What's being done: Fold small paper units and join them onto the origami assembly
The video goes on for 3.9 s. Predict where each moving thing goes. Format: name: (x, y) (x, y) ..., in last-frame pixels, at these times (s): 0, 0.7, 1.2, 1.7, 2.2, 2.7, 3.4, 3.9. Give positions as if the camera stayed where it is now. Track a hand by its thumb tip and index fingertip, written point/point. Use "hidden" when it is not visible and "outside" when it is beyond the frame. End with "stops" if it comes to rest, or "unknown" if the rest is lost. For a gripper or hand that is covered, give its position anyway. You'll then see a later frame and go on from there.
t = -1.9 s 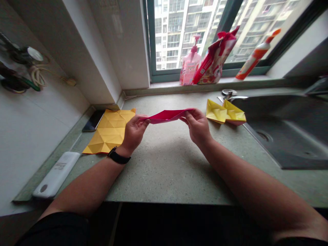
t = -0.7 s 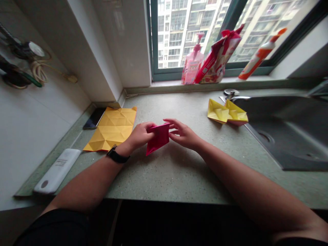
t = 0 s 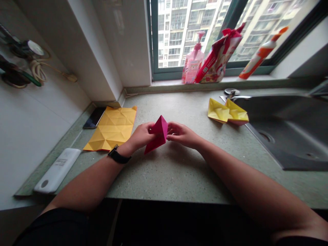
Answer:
magenta folded paper boat: (158, 134) (164, 131) (162, 136) (163, 141) (163, 141) (163, 141) (163, 138) (163, 134)
left hand: (163, 134)/(162, 131) (165, 131)/(164, 132) (161, 133)/(157, 126) (163, 139)/(165, 138) (166, 152)/(165, 134) (166, 152)/(166, 134) (159, 134)/(160, 132) (163, 138)/(166, 135)
right hand: (164, 138)/(161, 132) (165, 132)/(164, 128) (167, 133)/(166, 126) (165, 141)/(163, 136) (167, 143)/(163, 134) (167, 145)/(162, 134) (166, 135)/(165, 127) (168, 133)/(164, 124)

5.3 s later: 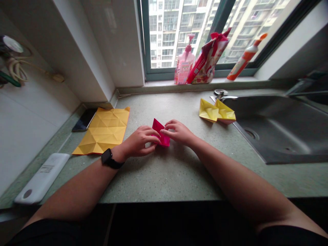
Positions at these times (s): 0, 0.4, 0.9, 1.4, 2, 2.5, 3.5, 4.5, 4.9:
magenta folded paper boat: (161, 134) (160, 132) (172, 116) (228, 81) (224, 81) (214, 98) (219, 105) stops
left hand: (156, 145)/(162, 147) (157, 143)/(157, 144) (149, 129)/(153, 122) (197, 127)/(201, 116) (210, 122)/(210, 120) (211, 119)/(208, 119) (214, 118)/(212, 119) (213, 123)/(213, 120) (213, 123)/(213, 120)
right hand: (160, 131)/(162, 135) (160, 136)/(161, 137) (176, 115)/(176, 119) (230, 84)/(232, 89) (230, 84)/(228, 89) (220, 102)/(220, 103) (222, 109)/(223, 109) (219, 111)/(221, 108) (220, 110)/(220, 110)

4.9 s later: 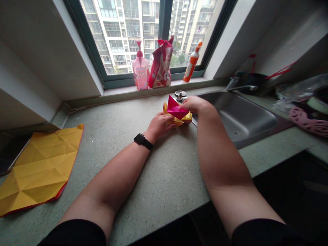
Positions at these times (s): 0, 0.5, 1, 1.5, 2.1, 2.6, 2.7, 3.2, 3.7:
magenta folded paper boat: (177, 109) (177, 111) (177, 110) (177, 111) (173, 115) (169, 114) (168, 114) (167, 114) (177, 104)
yellow folded paper boat stack: (174, 118) (174, 120) (174, 119) (174, 120) (174, 123) (172, 123) (171, 124) (169, 124) (173, 119)
left hand: (175, 126)/(175, 122) (175, 125)/(175, 121) (174, 125)/(174, 121) (175, 124)/(175, 120) (172, 123)/(170, 116) (168, 123)/(166, 121) (166, 123)/(164, 122) (165, 124)/(164, 123) (168, 124)/(168, 120)
right hand: (179, 112)/(180, 112) (178, 114)/(179, 114) (177, 113)/(178, 113) (178, 114)/(181, 114) (173, 117)/(177, 114) (171, 119)/(175, 116) (171, 120)/(174, 117) (172, 116)/(174, 115) (182, 107)/(182, 111)

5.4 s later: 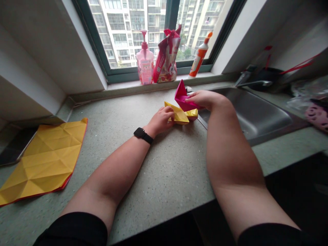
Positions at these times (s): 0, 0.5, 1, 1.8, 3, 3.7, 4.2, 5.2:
magenta folded paper boat: (184, 98) (183, 102) (182, 104) hidden (175, 115) (175, 115) (174, 114) (175, 110)
left hand: (173, 121)/(174, 121) (174, 122)/(175, 120) (175, 122)/(176, 120) (175, 121)/(177, 122) (172, 122)/(173, 124) (172, 124)/(178, 125) (172, 122)/(179, 123) (167, 118)/(173, 116)
right hand: (180, 105)/(182, 104) (180, 107)/(180, 109) (181, 109)/(180, 111) unknown

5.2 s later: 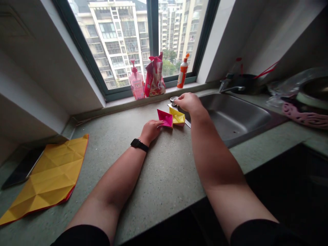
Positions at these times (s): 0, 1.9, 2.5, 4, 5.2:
right hand: (174, 103)/(176, 103) (128, 136)/(126, 132) (133, 145)/(130, 145) (129, 136)/(134, 136) (133, 162)/(128, 149)

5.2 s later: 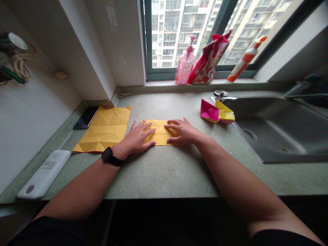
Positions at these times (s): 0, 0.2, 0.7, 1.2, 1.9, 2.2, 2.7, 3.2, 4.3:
creased golden-yellow paper sheet: (160, 133) (160, 130) (159, 131) (159, 128) (157, 124) (160, 125) (160, 128) (159, 130) (158, 131)
left hand: (155, 144)/(157, 132) (160, 147)/(162, 138) (161, 145)/(162, 145) (157, 138)/(164, 136) (150, 130)/(151, 130) (149, 130)/(147, 122) (151, 134)/(156, 131) (155, 139)/(158, 131) (149, 131)/(145, 125)
right hand: (167, 142)/(163, 129) (168, 130)/(167, 128) (172, 127)/(170, 129) (170, 125)/(170, 130) (170, 132)/(167, 129) (172, 127)/(169, 126) (168, 127)/(166, 121) (165, 133)/(162, 125) (166, 134)/(164, 123)

